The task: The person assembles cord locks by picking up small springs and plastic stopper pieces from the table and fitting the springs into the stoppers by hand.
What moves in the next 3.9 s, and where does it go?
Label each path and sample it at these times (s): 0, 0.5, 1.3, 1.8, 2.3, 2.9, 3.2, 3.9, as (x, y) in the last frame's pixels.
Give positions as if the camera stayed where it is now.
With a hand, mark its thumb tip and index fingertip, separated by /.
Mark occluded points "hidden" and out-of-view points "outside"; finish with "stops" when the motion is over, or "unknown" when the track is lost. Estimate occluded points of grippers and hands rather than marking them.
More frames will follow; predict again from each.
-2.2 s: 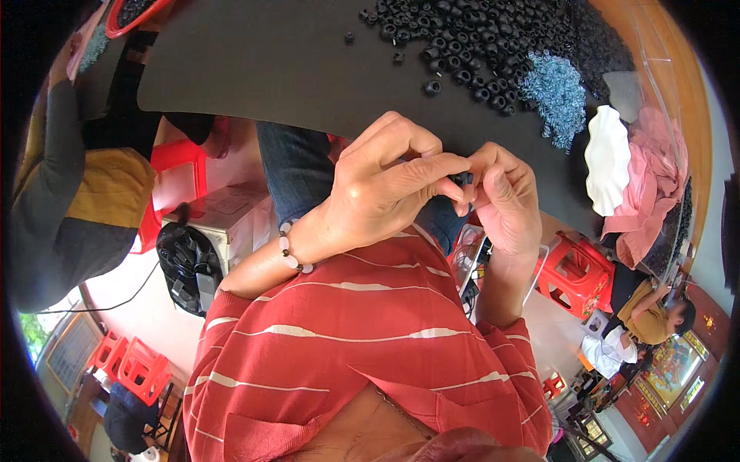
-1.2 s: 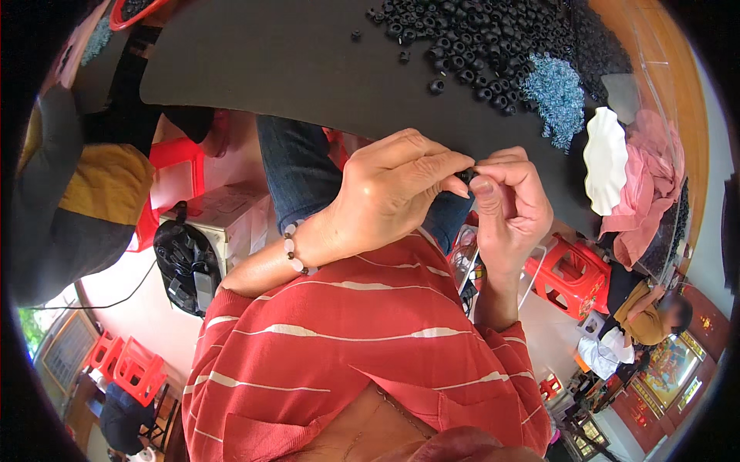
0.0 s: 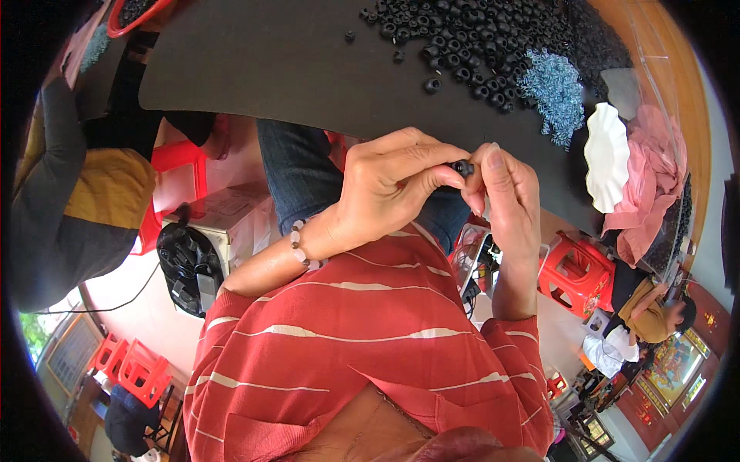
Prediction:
right hand: (492, 151)/(472, 193) (506, 153)/(457, 176) (492, 169)/(470, 190) (506, 165)/(477, 173) (479, 180)/(480, 180) (487, 171)/(492, 165) (510, 169)/(490, 165) (476, 173)/(478, 187)

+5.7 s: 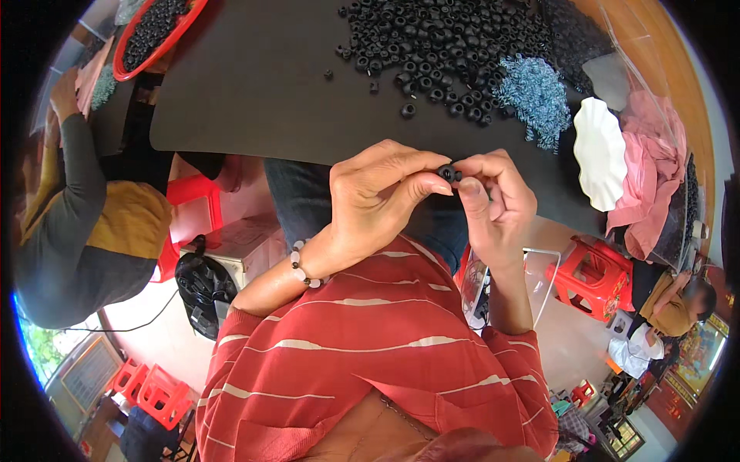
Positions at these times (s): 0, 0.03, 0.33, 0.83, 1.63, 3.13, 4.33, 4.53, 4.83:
black plastic cord lock: (447, 174) (448, 175) (447, 179) (451, 180) (462, 186) (464, 209) (456, 205) (453, 200) (461, 174)
left hand: (443, 186)/(442, 162) (443, 187)/(442, 162) (442, 188)/(443, 169) (446, 188)/(450, 168) (430, 185)/(464, 174) (440, 205)/(466, 192) (432, 209)/(458, 187) (431, 197)/(457, 185) (444, 182)/(451, 162)
right hand: (463, 177)/(462, 174) (460, 179)/(463, 175) (451, 185)/(463, 176) (454, 186)/(463, 180) (472, 174)/(466, 196) (496, 196)/(458, 208) (473, 200)/(466, 216) (463, 196)/(464, 213) (485, 165)/(477, 175)

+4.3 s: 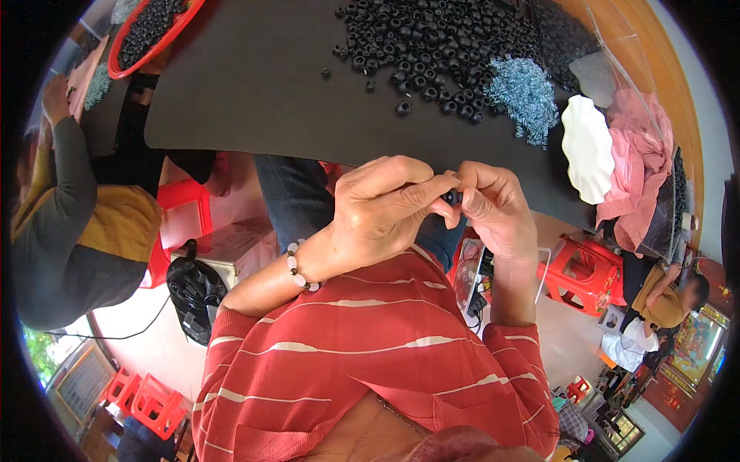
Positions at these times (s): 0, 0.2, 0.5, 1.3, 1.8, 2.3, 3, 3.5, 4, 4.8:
black plastic cord lock: (452, 198) (449, 193) (455, 169) hidden hidden hidden hidden hidden hidden hidden
round black plastic stopper shell: (404, 109) (404, 109) (404, 109) (404, 109) (392, 143) (373, 134) hidden hidden hidden (505, 151)
left hand: (428, 203)/(454, 180) (426, 191)/(452, 178) (439, 177)/(446, 156) (400, 150)/(395, 153) (396, 142)/(392, 123) (365, 135)/(378, 122) (428, 153)/(437, 148) (517, 141)/(522, 120) (522, 134)/(523, 125) (519, 129)/(510, 138)
right hand: (469, 192)/(461, 209) (459, 188)/(459, 206) (478, 160)/(470, 170) (425, 117)/(419, 94) (409, 149)/(402, 126) (492, 93)/(493, 80) (523, 140)/(529, 135) (543, 126)/(536, 127) (540, 129)/(532, 129) (530, 123)/(523, 125)

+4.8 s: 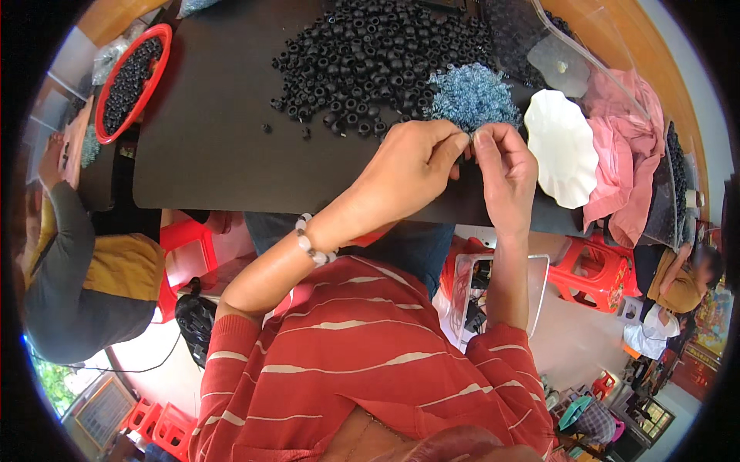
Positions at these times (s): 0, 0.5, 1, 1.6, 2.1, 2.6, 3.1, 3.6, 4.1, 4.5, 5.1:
round black plastic stopper shell: (454, 171) (450, 144) (445, 154) hidden hidden (451, 166) (449, 158) (436, 158) (442, 158) (444, 151) (448, 160)
small tangle of blue metal springs: (472, 136) (472, 132) (459, 133) (471, 135) (465, 135) (463, 145) (458, 137) (449, 144) (453, 135) stops
left hand: (465, 144)/(460, 155) (450, 126)/(459, 152) (455, 133)/(457, 157) (453, 163)/(452, 150) (453, 157)/(443, 154) (458, 149)/(457, 174) (453, 139)/(454, 162) (441, 144)/(446, 160) (447, 136)/(446, 161) (443, 131)/(443, 149) (444, 140)/(441, 156)
right hand: (478, 135)/(473, 138) (482, 129)/(483, 127) (470, 133)/(472, 132) (477, 134)/(476, 149) (470, 141)/(476, 149) (472, 141)/(474, 145) (463, 139)/(467, 142) (454, 142)/(460, 141) (459, 131)/(459, 137) (465, 121)/(462, 126) (455, 133)/(462, 131)

